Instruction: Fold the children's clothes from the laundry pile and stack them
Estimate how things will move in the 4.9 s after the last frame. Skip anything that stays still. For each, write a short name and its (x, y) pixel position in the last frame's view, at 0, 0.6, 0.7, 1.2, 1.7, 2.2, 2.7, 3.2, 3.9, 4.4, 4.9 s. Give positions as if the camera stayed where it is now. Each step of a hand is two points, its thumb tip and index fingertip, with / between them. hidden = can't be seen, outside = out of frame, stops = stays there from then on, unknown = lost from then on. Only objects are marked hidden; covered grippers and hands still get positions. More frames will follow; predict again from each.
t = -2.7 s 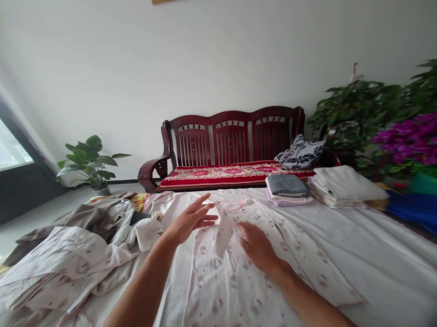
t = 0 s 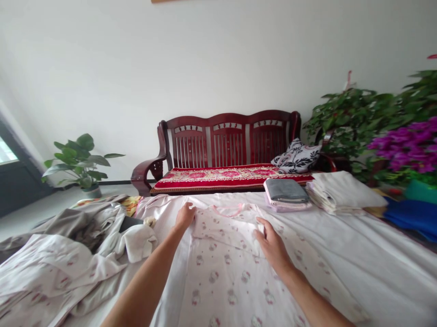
white patterned long-sleeved children's shirt: (231, 268) (230, 268) (231, 268) (230, 268) (230, 268) (231, 269) (231, 272) (233, 272) (236, 275) (239, 274) (239, 275)
left hand: (194, 208)/(192, 205) (196, 209)/(195, 204) (194, 210)/(193, 205) (194, 211)/(194, 212) (195, 210)/(196, 205) (212, 227)/(206, 213) (210, 230)/(205, 215) (226, 236)/(224, 220) unknown
right hand: (257, 230)/(256, 219) (256, 231)/(254, 219) (257, 231)/(255, 219) (252, 227)/(249, 219) (254, 211)/(252, 202) (244, 214)/(239, 203) (241, 224)/(241, 210) (241, 224)/(240, 211) (279, 243)/(267, 232) (275, 229)/(272, 215) (274, 229)/(273, 214)

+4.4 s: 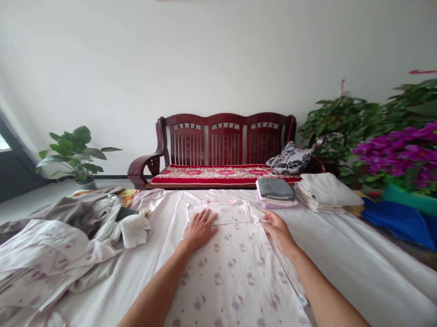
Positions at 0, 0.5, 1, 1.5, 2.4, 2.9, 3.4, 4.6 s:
right hand: (262, 223)/(261, 211) (261, 222)/(261, 209) (263, 219)/(263, 210) (264, 218)/(264, 211) (264, 224)/(263, 217) (277, 244)/(263, 224) (277, 234)/(269, 220) (269, 220)/(267, 211)

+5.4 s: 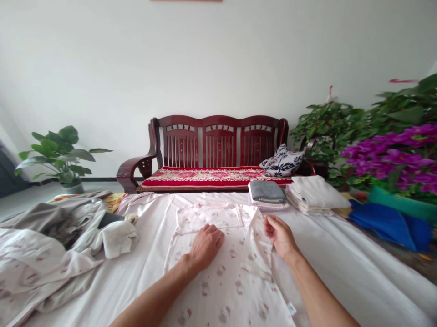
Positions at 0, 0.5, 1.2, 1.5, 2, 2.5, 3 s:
white patterned long-sleeved children's shirt: (218, 267) (218, 262) (216, 261) stops
left hand: (221, 236)/(223, 241) (237, 234)/(237, 236) (189, 210)/(186, 200) (184, 208)/(181, 199) (183, 211)/(182, 203) (183, 212)/(182, 204) (183, 215)/(185, 208)
right hand: (266, 217)/(266, 217) (273, 215)/(275, 214) (250, 220)/(252, 215) (251, 226)/(245, 225) (242, 207)/(239, 205) (243, 208)/(240, 204) (253, 226)/(246, 225)

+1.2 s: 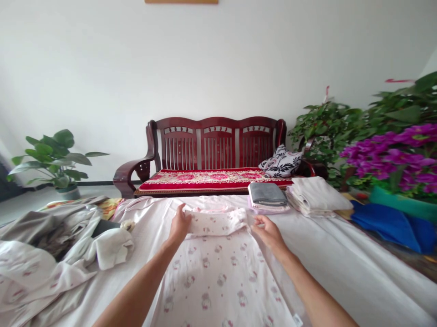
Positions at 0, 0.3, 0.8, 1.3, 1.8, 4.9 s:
white patterned long-sleeved children's shirt: (216, 269) (216, 268) (216, 265) (216, 264) (216, 266) (214, 244)
left hand: (188, 215)/(185, 204) (182, 213)/(180, 203) (182, 216)/(181, 208) (182, 217)/(181, 208) (182, 220)/(183, 213) (168, 254)/(155, 274)
right hand: (251, 225)/(253, 219) (253, 230)/(246, 229) (243, 210)/(240, 208) (244, 211)/(240, 208) (254, 230)/(247, 230) (258, 244)/(269, 256)

